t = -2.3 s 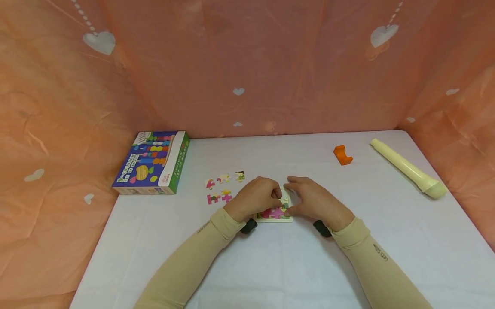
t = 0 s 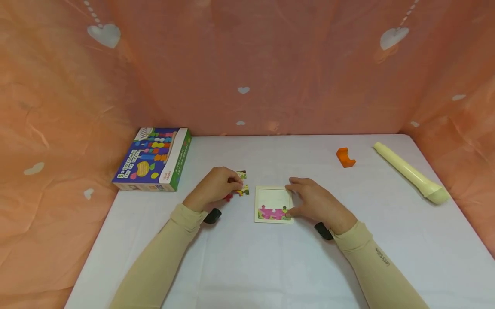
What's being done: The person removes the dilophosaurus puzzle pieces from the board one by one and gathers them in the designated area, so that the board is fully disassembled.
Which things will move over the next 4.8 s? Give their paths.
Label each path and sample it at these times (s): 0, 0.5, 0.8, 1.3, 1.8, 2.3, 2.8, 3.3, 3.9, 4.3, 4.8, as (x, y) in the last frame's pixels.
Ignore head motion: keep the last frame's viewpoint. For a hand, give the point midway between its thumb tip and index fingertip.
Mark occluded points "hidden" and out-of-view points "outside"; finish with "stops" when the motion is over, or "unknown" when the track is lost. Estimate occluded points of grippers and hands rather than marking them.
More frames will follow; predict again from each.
pink and green corner puzzle piece: (263, 213) (263, 213) (263, 213) (263, 213) (264, 214) (264, 214) (264, 214) (263, 212) (214, 213) stops
left hand: (239, 187) (240, 186) (249, 193) (262, 209) (262, 212) (262, 212) (262, 209) (261, 203) (212, 205) (211, 206) (223, 200)

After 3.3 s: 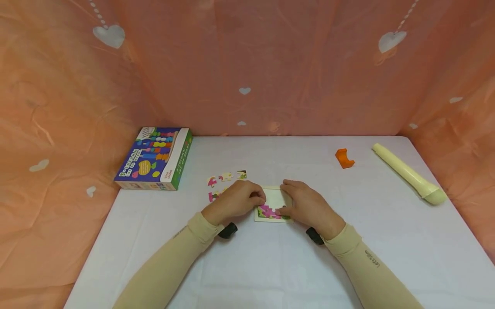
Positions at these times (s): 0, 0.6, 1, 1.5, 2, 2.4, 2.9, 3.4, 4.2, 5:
pink and green corner puzzle piece: (263, 211) (214, 212) stops
mostly pink puzzle piece: (275, 215) (275, 215) (275, 215) (275, 215) (275, 215) (277, 214) (277, 214) (276, 215) (275, 213) (234, 208)
left hand: (261, 203) (213, 204) (211, 205) (223, 199) (267, 211) (270, 216) (268, 216) (270, 212) (268, 209) (229, 203)

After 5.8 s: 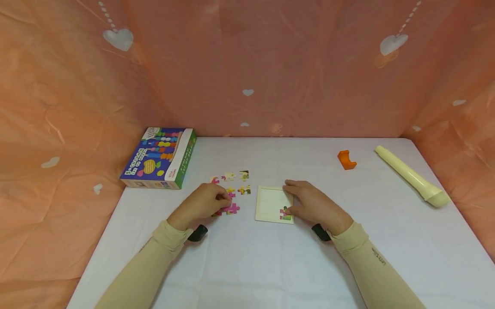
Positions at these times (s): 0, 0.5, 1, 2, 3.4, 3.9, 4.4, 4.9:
mostly green corner puzzle piece: (285, 215) (285, 215) (285, 215) (286, 214) (286, 214) (285, 214) (281, 210) (247, 207)
left hand: (228, 206) (241, 200) (279, 207) (283, 213) (283, 207) (284, 206) (279, 202) (245, 198)

